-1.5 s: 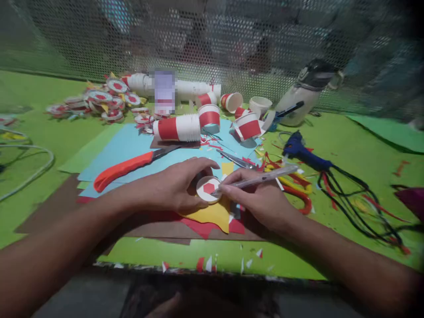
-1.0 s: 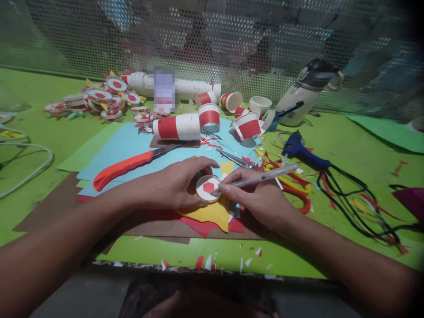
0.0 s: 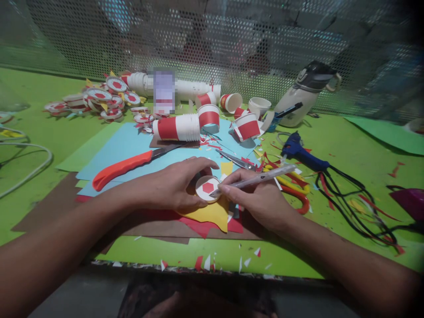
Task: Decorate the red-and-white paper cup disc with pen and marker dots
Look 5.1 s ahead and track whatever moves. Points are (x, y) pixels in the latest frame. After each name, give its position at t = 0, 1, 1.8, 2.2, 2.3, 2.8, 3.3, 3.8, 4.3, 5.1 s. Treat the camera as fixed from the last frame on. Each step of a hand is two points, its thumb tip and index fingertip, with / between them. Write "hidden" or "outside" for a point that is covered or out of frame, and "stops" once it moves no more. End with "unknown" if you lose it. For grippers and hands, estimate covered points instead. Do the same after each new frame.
silver-white pen: (256, 179) (256, 180) (256, 179) (255, 180) (255, 180) (257, 177) (257, 172) (261, 171) (267, 171) (265, 173)
left hand: (213, 198)/(216, 174) (212, 199)/(215, 175) (213, 199)/(217, 176) (215, 200)/(219, 175) (215, 198)/(219, 175) (215, 200)/(219, 176) (210, 213)/(217, 176) (206, 206)/(218, 176) (205, 219)/(218, 166) (191, 209)/(218, 165)
right hand: (218, 188)/(222, 192) (217, 188)/(221, 192) (218, 188)/(223, 191) (217, 193)/(221, 197) (218, 192)/(221, 197) (220, 187)/(225, 192) (230, 170)/(229, 182) (237, 164)/(236, 184) (243, 160)/(239, 177) (242, 163)/(240, 178)

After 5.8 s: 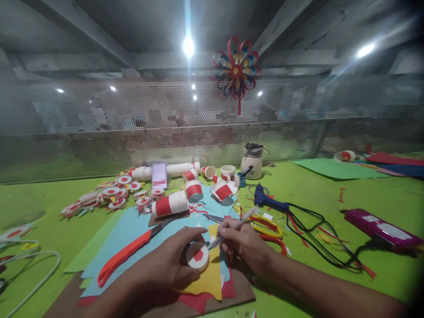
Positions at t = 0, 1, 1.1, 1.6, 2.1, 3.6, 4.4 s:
silver-white pen: (233, 230) (233, 234) (232, 237) (229, 240) stops
left hand: (193, 279)/(206, 233) (199, 273)/(206, 232) (199, 274)/(206, 232) (200, 273)/(206, 234) (199, 274)/(207, 235) (201, 273)/(208, 235) (203, 273)/(208, 238)
right hand: (215, 229)/(221, 237) (212, 244)/(217, 250) (211, 246)/(216, 253) (208, 254)/(215, 257) stops

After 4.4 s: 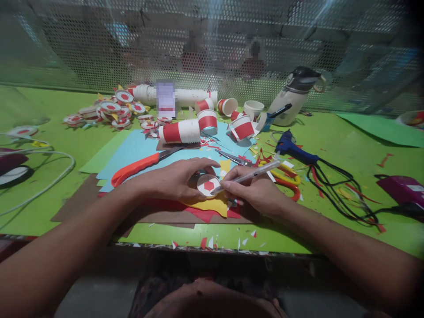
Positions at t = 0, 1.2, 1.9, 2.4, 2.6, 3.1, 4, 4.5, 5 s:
silver-white pen: (246, 177) (246, 177) (246, 176) (246, 178) (246, 178) (246, 178) (253, 168) (253, 169) (249, 167)
right hand: (219, 185)/(225, 189) (219, 185)/(224, 190) (217, 185)/(224, 190) (220, 188)/(225, 192) (219, 189)/(225, 192) (219, 188)/(225, 192) (227, 169)/(233, 175) (229, 169)/(234, 174) (226, 168)/(234, 178)

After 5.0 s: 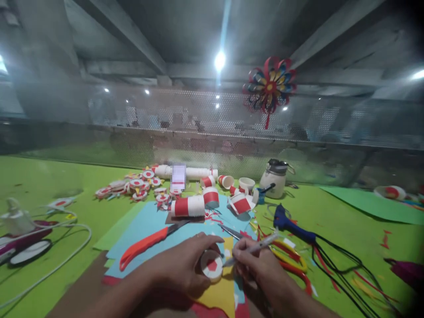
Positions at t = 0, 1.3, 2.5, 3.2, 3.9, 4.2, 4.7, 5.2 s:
silver-white pen: (250, 250) (251, 254) (251, 252) (252, 255) (248, 259) stops
right hand: (230, 251)/(238, 263) (228, 253)/(237, 264) (232, 251)/(238, 262) (231, 257)/(235, 266) (226, 263)/(232, 270) stops

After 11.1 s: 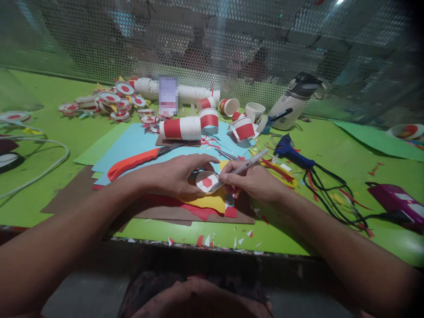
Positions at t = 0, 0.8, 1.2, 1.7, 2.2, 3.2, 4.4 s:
silver-white pen: (241, 169) (246, 165) (248, 166) (251, 164) (252, 162) (251, 166) (248, 174)
left hand: (206, 192)/(219, 166) (206, 195)/(217, 168) (208, 194)/(217, 168) (208, 201)/(214, 164) (205, 193)/(216, 161) (190, 193)/(222, 165) (198, 195)/(217, 161)
right hand: (218, 178)/(224, 183) (226, 167)/(231, 172) (228, 167)/(232, 172) (232, 163)/(237, 170) (233, 162)/(237, 168) (230, 166)/(234, 171) (222, 179)/(227, 185)

